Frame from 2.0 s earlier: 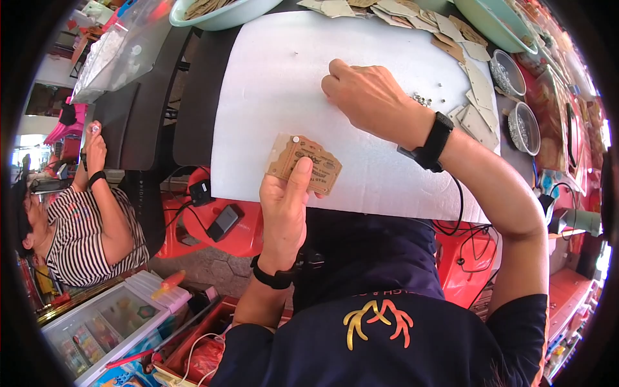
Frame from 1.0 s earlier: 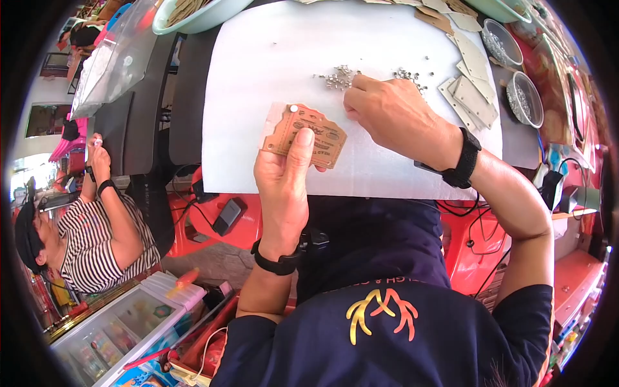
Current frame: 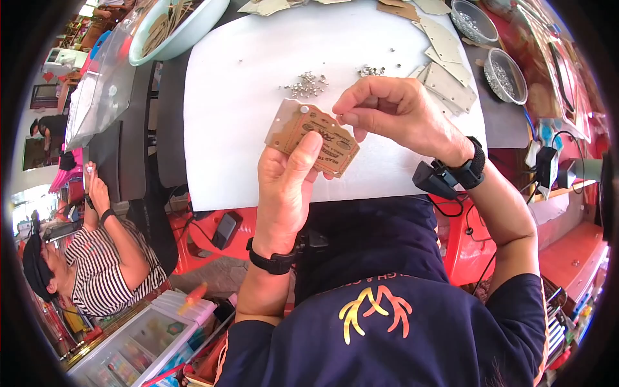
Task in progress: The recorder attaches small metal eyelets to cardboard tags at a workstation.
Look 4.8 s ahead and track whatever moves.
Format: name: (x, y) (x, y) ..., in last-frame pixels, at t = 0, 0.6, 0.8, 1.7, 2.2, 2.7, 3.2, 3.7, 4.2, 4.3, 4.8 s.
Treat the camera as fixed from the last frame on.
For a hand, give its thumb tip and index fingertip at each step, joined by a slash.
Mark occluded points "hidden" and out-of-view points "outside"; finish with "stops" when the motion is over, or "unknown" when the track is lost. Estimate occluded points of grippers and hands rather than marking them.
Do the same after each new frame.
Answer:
brown printed tag with grey backing: (312, 137) (332, 136) (335, 137) (336, 145) (336, 140) (332, 138) (325, 131) stops
left hand: (309, 136)/(317, 112) (335, 135)/(345, 114) (335, 137)/(343, 115) (341, 145)/(346, 123) (342, 139)/(344, 120) (341, 134)/(342, 118) (336, 131)/(326, 105) (334, 130)/(320, 102) (335, 130)/(327, 107) (337, 132)/(328, 110) (336, 127)/(324, 106)
right hand: (351, 117)/(340, 114) (364, 131)/(338, 97) (367, 131)/(338, 104) (369, 135)/(341, 116) (376, 140)/(343, 102) (374, 138)/(345, 85) (365, 132)/(346, 72) (358, 130)/(347, 74) (355, 126)/(354, 75) stops

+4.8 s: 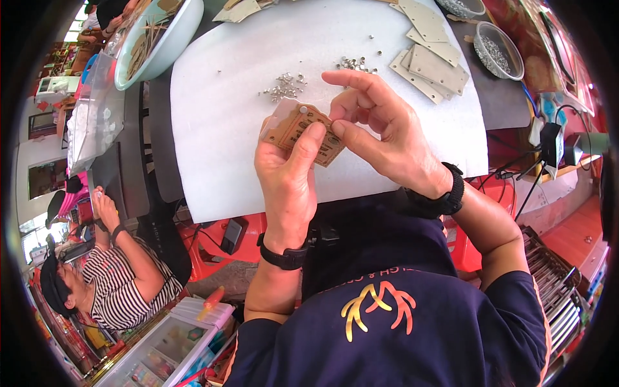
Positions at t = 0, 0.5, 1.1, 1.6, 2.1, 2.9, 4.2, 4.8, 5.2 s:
brown printed tag with grey backing: (303, 131) (315, 132) (313, 160) (301, 170) (263, 172) (279, 162) (299, 142) (299, 128) (304, 128)
small metal eyelet cap: hidden hidden hidden hidden hidden hidden (371, 104) (338, 127) (339, 123)
left hand: (315, 128)/(303, 108) (325, 127)/(323, 110) (322, 161)/(322, 139) (312, 176)/(312, 153) (277, 175)/(270, 153) (295, 166)/(288, 143) (319, 142)/(313, 121) (321, 130)/(319, 112) (326, 132)/(324, 111)
right hand: (340, 127)/(329, 76) (349, 124)/(335, 78) (345, 154)/(337, 106) (353, 149)/(336, 137) (354, 48)/(351, 47) (381, 100)/(379, 94) (382, 102)/(386, 100) (348, 133)/(351, 123) (348, 130)/(351, 121)

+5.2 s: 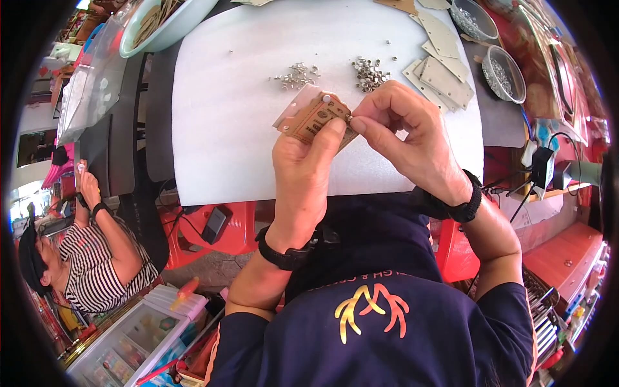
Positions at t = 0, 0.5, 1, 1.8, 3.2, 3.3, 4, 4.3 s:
brown printed tag with grey backing: (315, 117) (316, 117) (327, 123) (305, 117) (233, 138) (234, 138) (252, 108) (263, 102)
small metal eyelet cap: (350, 118) (351, 115) (361, 125) (331, 107) (247, 124) (249, 125) (266, 91) (280, 86)
small metal eyelet post: hidden hidden hidden hidden hidden (267, 75) (299, 107) (313, 108)
left hand: (338, 124)/(337, 103) (345, 124)/(343, 101) (351, 132)/(355, 110) (314, 115)/(320, 97) (255, 155)/(250, 130) (256, 155)/(251, 128) (274, 126)/(277, 106) (288, 123)/(292, 102)
right hand: (358, 126)/(362, 118) (358, 121)/(360, 114) (364, 131)/(366, 119) (352, 129)/(350, 139) (277, 68)/(284, 67) (276, 69)/(283, 69) (296, 111)/(294, 121) (317, 109)/(307, 120)

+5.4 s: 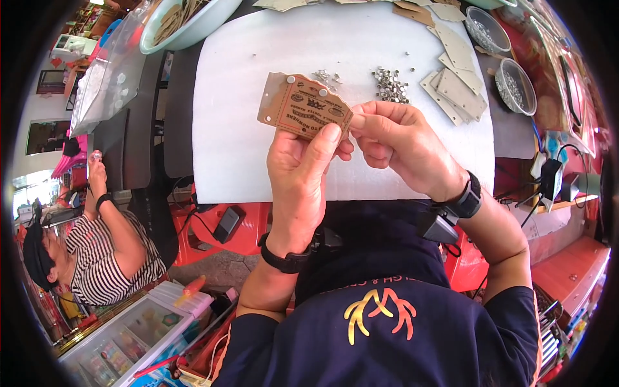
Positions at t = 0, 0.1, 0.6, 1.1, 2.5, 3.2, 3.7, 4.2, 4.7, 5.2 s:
brown printed tag with grey backing: (305, 106) (304, 106) (310, 106) (314, 103) (315, 113) (323, 108) (327, 98) (328, 99) (333, 100) (335, 100)
small metal eyelet cap: (323, 93) (322, 93) (333, 93) (338, 94) (336, 105) (346, 101) (347, 89) (352, 90) (356, 91) (360, 90)
small metal eyelet cap: hidden hidden hidden hidden hidden (400, 111) (394, 118) (362, 120) (370, 118) (371, 117)
left hand: (330, 126)/(332, 113) (331, 127)/(330, 109) (342, 125)/(333, 104) (343, 122)/(332, 100) (339, 131)/(327, 107) (347, 127)/(337, 106) (352, 116)/(346, 100) (351, 115)/(348, 99) (359, 115)/(353, 95) (361, 115)/(353, 95)
right hand: (360, 115)/(347, 130) (362, 117)/(348, 127) (365, 115)/(349, 123) (363, 115)/(354, 124) (409, 106)/(415, 106) (411, 116)/(416, 115) (404, 122)/(408, 119) (370, 129)/(372, 120) (378, 124)/(384, 120) (377, 121)/(377, 121)

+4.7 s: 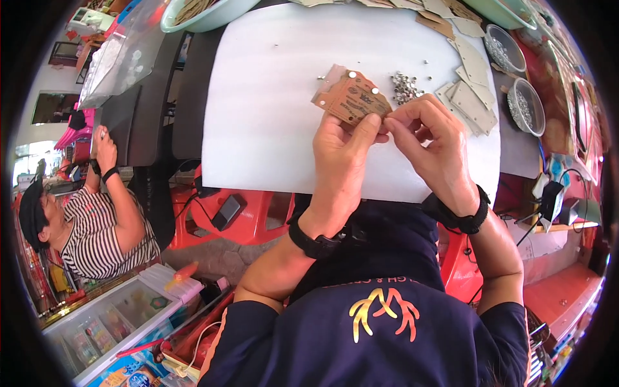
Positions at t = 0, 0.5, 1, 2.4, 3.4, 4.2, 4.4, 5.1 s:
brown printed tag with grey backing: (351, 97) (353, 97) (359, 97) (366, 108) hidden hidden hidden hidden
grey backing card: (474, 66) (474, 66) (474, 66) (474, 66) (466, 52) (408, 131) (387, 124) (369, 122)
left hand: (375, 114)/(371, 95) (377, 115)/(371, 95) (382, 117)/(376, 98) (385, 136)/(382, 104) unknown
right hand: (392, 126)/(399, 122) (392, 123)/(391, 123) (394, 126)/(400, 124) (404, 141)/(401, 144) (463, 67)/(475, 59) (443, 148)/(432, 136) (449, 53)/(440, 43) (458, 21)/(458, 24)

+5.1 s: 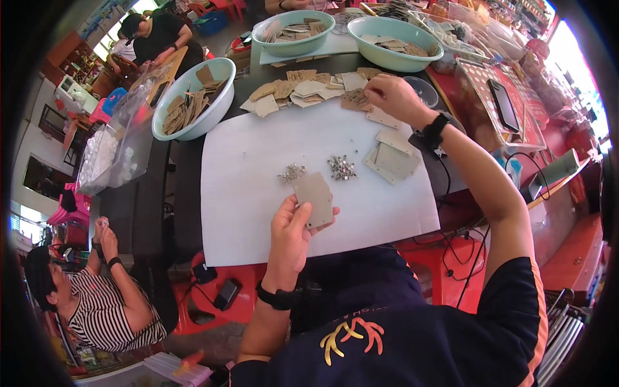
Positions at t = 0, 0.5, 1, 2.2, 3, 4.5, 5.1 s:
grey backing card: (314, 199) (326, 186) (336, 187) (318, 170) (318, 179) (336, 197) (335, 201)
brown printed tag: (356, 99) (362, 158) (353, 181) (325, 177) (324, 184) (339, 202) (349, 208)
left hand: (309, 204)/(316, 190) (322, 192)/(328, 174) (329, 191)/(335, 173) (320, 186)/(321, 169) (315, 194)/(316, 178) (315, 199)/(324, 191) (319, 196)/(334, 190)
right hand: (368, 94)/(370, 96) (382, 142)/(375, 151) (364, 160)/(360, 161) (348, 190)/(344, 197) (344, 187)/(340, 193) (354, 207)/(353, 197) (365, 207)/(360, 205)

